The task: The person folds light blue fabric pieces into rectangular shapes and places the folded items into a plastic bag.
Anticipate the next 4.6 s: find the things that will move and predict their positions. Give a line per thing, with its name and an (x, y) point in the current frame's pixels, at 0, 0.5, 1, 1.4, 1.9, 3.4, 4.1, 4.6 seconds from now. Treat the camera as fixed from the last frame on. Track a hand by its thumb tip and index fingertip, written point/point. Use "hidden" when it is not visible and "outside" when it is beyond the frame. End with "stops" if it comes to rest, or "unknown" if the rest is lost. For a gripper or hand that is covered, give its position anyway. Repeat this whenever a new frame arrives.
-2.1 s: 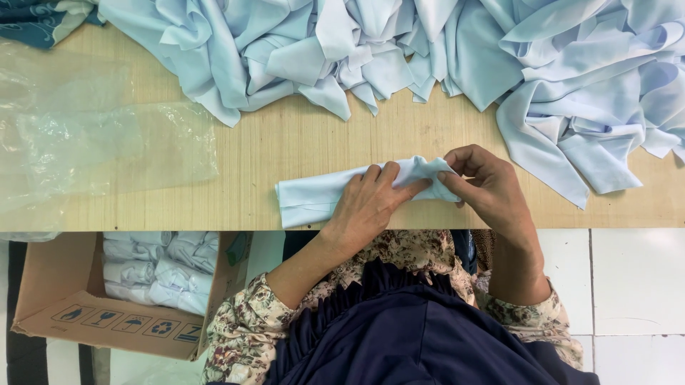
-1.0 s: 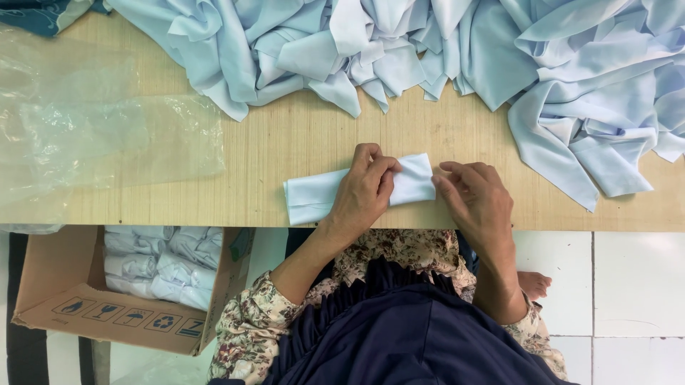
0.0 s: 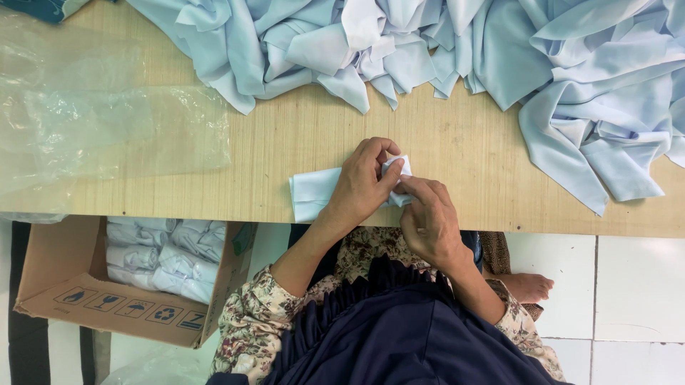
light blue folded fabric bundle: (351, 190) (351, 191) (352, 189) (349, 193) (367, 179) (379, 179) stops
left hand: (400, 162)/(396, 152) (393, 157)/(398, 148) (349, 164)/(359, 154) (320, 203)/(325, 178) (340, 212)/(341, 190) (368, 201)/(388, 176) (370, 203)/(381, 184) (368, 199)/(371, 164)
right hand: (411, 202)/(405, 174) (396, 195)/(403, 167) (392, 195)/(393, 172) (394, 193)/(392, 170) (408, 155)/(394, 139) (407, 152)/(382, 124) (400, 186)/(385, 142) (408, 164)/(413, 123)

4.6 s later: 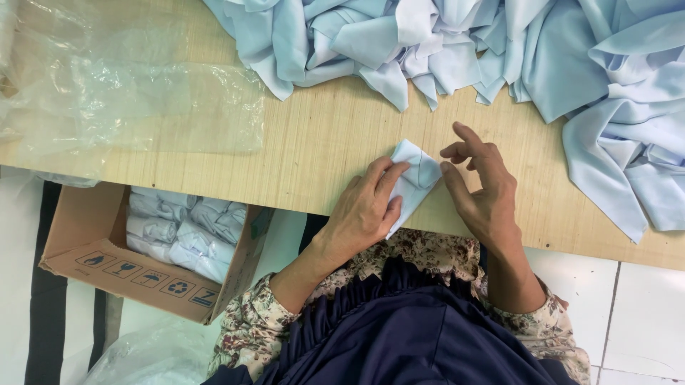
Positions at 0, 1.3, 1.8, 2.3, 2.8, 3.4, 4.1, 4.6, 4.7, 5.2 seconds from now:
light blue folded fabric bundle: (409, 182) (404, 183) (409, 182) (402, 185) (398, 191) (405, 199) (408, 203) (406, 202) stops
left hand: (398, 196)/(406, 161) (400, 206)/(406, 207) (398, 209)/(403, 209) (391, 211)/(405, 209) (383, 198)/(394, 177) (391, 214)/(394, 198) (392, 203)/(395, 187) stops
right hand: (445, 164)/(457, 123) (415, 177)/(411, 172) (403, 179)/(415, 153) (399, 182)/(409, 168) (407, 191)/(407, 185) (429, 214)/(407, 212) (437, 218)/(442, 215) (430, 215)/(438, 213) (430, 215)/(438, 206) (402, 210)/(401, 200)

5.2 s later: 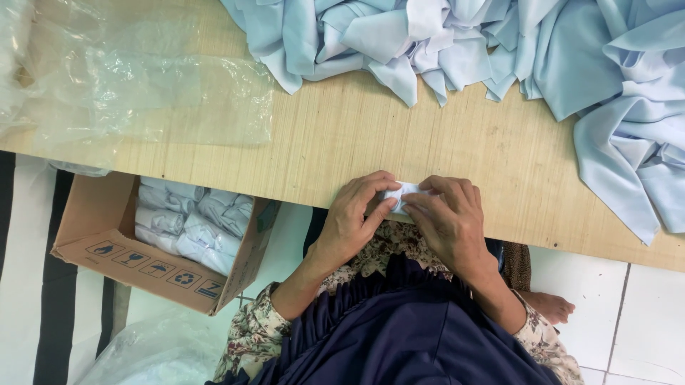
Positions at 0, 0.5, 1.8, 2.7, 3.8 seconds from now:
light blue folded fabric bundle: (407, 198) (401, 197) (369, 129) (355, 160) (362, 147)
clear plastic bag: (182, 99) (182, 99) (257, 121) (252, 136) (294, 172)
left hand: (395, 199)/(400, 183) (390, 201)/(393, 185) (335, 158)/(328, 156) (332, 152)/(326, 152) (378, 164)/(363, 126)
right hand: (407, 206)/(407, 197) (400, 202)/(403, 181) (385, 118)/(378, 98) (373, 157)/(367, 135) (382, 136)/(380, 101)

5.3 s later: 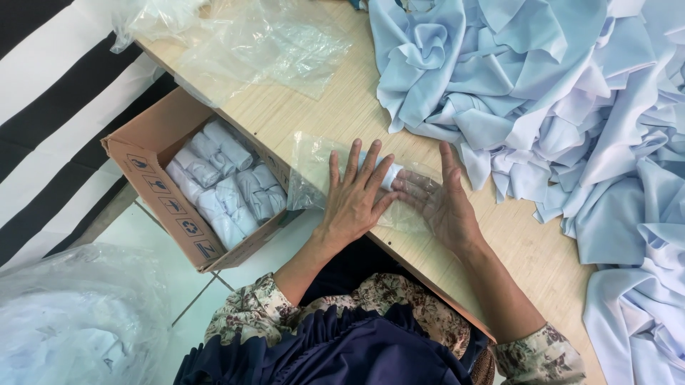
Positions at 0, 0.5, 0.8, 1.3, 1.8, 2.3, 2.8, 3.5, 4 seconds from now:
light blue folded fabric bundle: (380, 171) (334, 159) (317, 158) (325, 153) (291, 106) stops
clear plastic bag: (364, 184) (340, 176) (331, 178) (367, 185) (334, 126) stops
light blue curved fabric piece: hidden hidden hidden hidden (481, 132) (473, 155) (513, 180) (489, 183) (446, 175)
left hand: (399, 193)/(393, 155) (393, 197)/(396, 161) (385, 196)/(385, 161) (388, 198)/(388, 161) (359, 139)/(355, 114) (446, 167)/(464, 151) (442, 177)/(448, 178) (449, 189)/(448, 180) (422, 140)/(430, 152)
right hand: (462, 171)/(444, 143) (410, 147)/(399, 117) (381, 139)/(371, 112) (427, 177)/(423, 153) (490, 151)/(505, 127) (463, 194)/(466, 198) (597, 193)/(593, 233) (534, 193)/(544, 172) (628, 221)/(637, 182)

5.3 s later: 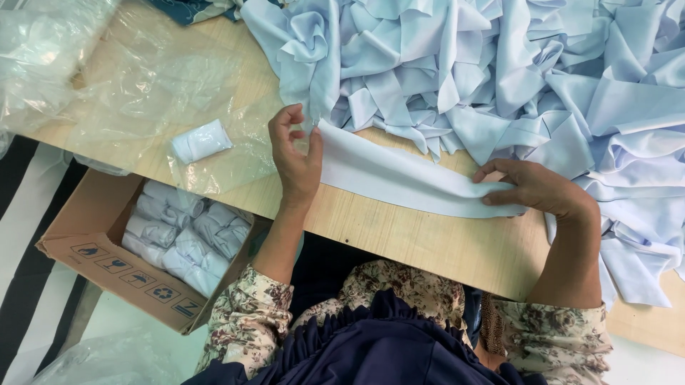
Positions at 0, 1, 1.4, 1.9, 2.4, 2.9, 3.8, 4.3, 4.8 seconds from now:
light blue curved fabric piece: (407, 180) (385, 214) (379, 226) (405, 234) stops
light blue layered fabric pieces: hidden (368, 106) (375, 104) (372, 105) (396, 143) (413, 170) (403, 190) stops
left hand: (316, 132)/(304, 112) (348, 209)/(351, 202) (359, 137)/(349, 125) (356, 136)/(345, 134) (427, 224)/(426, 220) (377, 132)/(363, 98) (334, 202)/(326, 175) (339, 192)/(332, 191) (336, 186)/(330, 178)
right hand: (486, 201)/(474, 186) (451, 221)/(440, 214) (446, 251)/(429, 242) (443, 209)/(426, 196) (419, 199)/(420, 156) (466, 186)/(454, 152) (474, 199)/(455, 181) (467, 194)/(448, 169) (468, 192)/(454, 167)

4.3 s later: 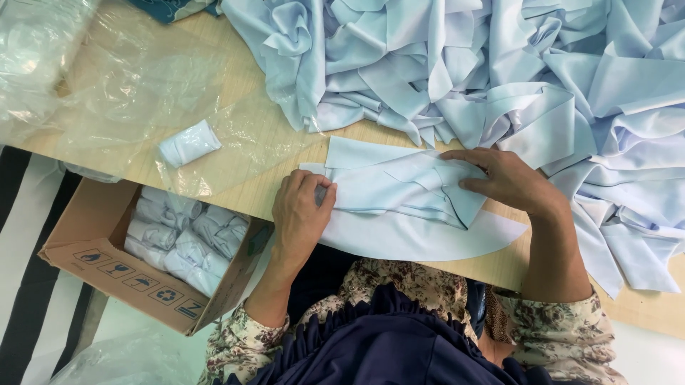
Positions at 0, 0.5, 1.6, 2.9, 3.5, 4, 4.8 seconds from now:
light blue layered fabric pieces: (398, 184) (394, 185) (395, 182) (410, 195) stops
left hand: (331, 187)/(324, 186) (327, 181)/(320, 173) (326, 175)/(315, 173) (317, 185)/(314, 177) (309, 189)/(312, 181) (305, 180)/(299, 172) (323, 201)/(314, 199)
right hand: (463, 183)/(443, 158) (464, 181)/(449, 155) (475, 166)/(470, 153) (530, 220)/(533, 199) (542, 223)/(545, 205) (537, 221)/(541, 203) (533, 218)/(538, 204)

